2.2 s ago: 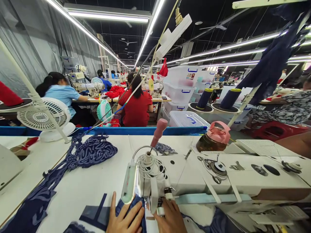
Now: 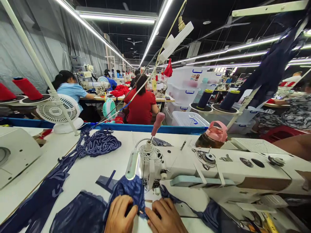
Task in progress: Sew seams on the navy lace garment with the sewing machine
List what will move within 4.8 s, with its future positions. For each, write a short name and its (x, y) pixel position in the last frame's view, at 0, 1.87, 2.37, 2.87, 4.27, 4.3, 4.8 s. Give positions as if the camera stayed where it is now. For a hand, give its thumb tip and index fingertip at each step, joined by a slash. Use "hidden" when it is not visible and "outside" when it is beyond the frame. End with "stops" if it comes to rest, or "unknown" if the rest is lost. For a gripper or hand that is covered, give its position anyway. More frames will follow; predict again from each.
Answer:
navy lace garment: (124, 194) (117, 190) (118, 190) (120, 187) (117, 192) (117, 192) (115, 191)
left hand: (129, 208)/(137, 205) (129, 196)/(142, 193) (135, 193)/(141, 196) (141, 196)/(145, 194) (139, 199)/(144, 195) (139, 197)/(145, 194) (133, 195)/(142, 194)

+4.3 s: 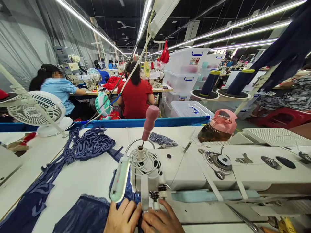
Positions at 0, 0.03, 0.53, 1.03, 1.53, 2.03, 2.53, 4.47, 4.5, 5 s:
navy lace garment: (107, 206) (107, 206) (104, 204) (106, 202) (106, 200) (108, 206) (106, 202) (116, 193) (116, 194) (105, 190)
left hand: (134, 211)/(141, 203) (134, 208)/(141, 202) (127, 206)/(138, 203) (131, 209)/(139, 203) (137, 212)/(141, 202) (138, 207)/(142, 201) (135, 217)/(140, 206) (113, 210)/(126, 202) (110, 207)/(125, 198) (130, 210)/(129, 212)
right hand: (145, 219)/(144, 222) (145, 218)/(143, 220) (144, 215)/(142, 217) (146, 217)/(143, 220) (146, 215)/(143, 217) (147, 216)/(143, 212) (146, 215)/(143, 216) (150, 198)/(145, 203) (149, 198)/(145, 202) (144, 199)/(137, 192)

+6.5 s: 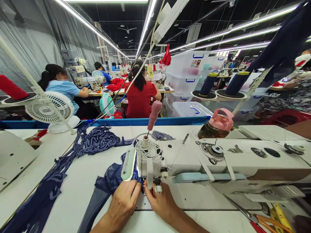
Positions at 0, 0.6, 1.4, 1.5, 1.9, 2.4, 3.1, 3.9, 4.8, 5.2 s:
left hand: (135, 188)/(141, 186) (137, 186)/(141, 185) (137, 190)/(145, 189) (137, 190)/(145, 188) (134, 190)/(144, 187) (137, 191)/(146, 187) (136, 184)/(143, 184) (139, 184)/(142, 187) stops
right hand: (149, 186)/(144, 186) (154, 187)/(151, 193) (148, 202)/(144, 191) (149, 201)/(145, 191) (151, 200)/(144, 191) (153, 198)/(145, 190) (153, 196)/(143, 187) (154, 198)/(143, 193) stops

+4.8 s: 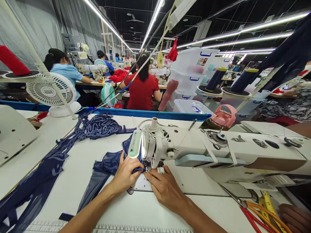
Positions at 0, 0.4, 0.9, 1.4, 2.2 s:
left hand: (141, 169)/(143, 171) (141, 170)/(144, 171) (136, 174)/(146, 171) (138, 175)/(145, 173) (139, 169)/(144, 170)
right hand: (154, 179)/(144, 175) (155, 179)/(144, 175) (155, 176)/(144, 169) (156, 178)/(144, 170) (159, 177)/(155, 180)

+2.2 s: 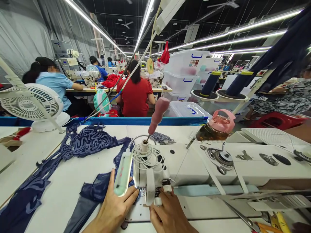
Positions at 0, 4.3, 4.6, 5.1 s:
navy lace garment: (101, 186) (114, 205) (115, 206) (116, 203)
right hand: (156, 204)/(151, 208) outside (130, 229)/(129, 211) (132, 232)/(124, 232)

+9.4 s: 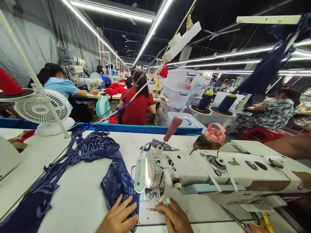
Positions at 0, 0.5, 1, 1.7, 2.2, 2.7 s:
navy lace garment: (119, 184) (120, 180) (122, 172) (124, 172) (124, 175) (124, 175)
left hand: (132, 224)/(136, 216) (132, 217)/(141, 218) (141, 206)/(150, 201) (140, 205)/(149, 200) (138, 209)/(148, 206) (141, 207)/(147, 204)
right hand: (168, 213)/(156, 208) (156, 210)/(139, 197) (171, 207)/(159, 201) (171, 206)/(160, 203) (163, 207)/(151, 202) (158, 212)/(147, 200)

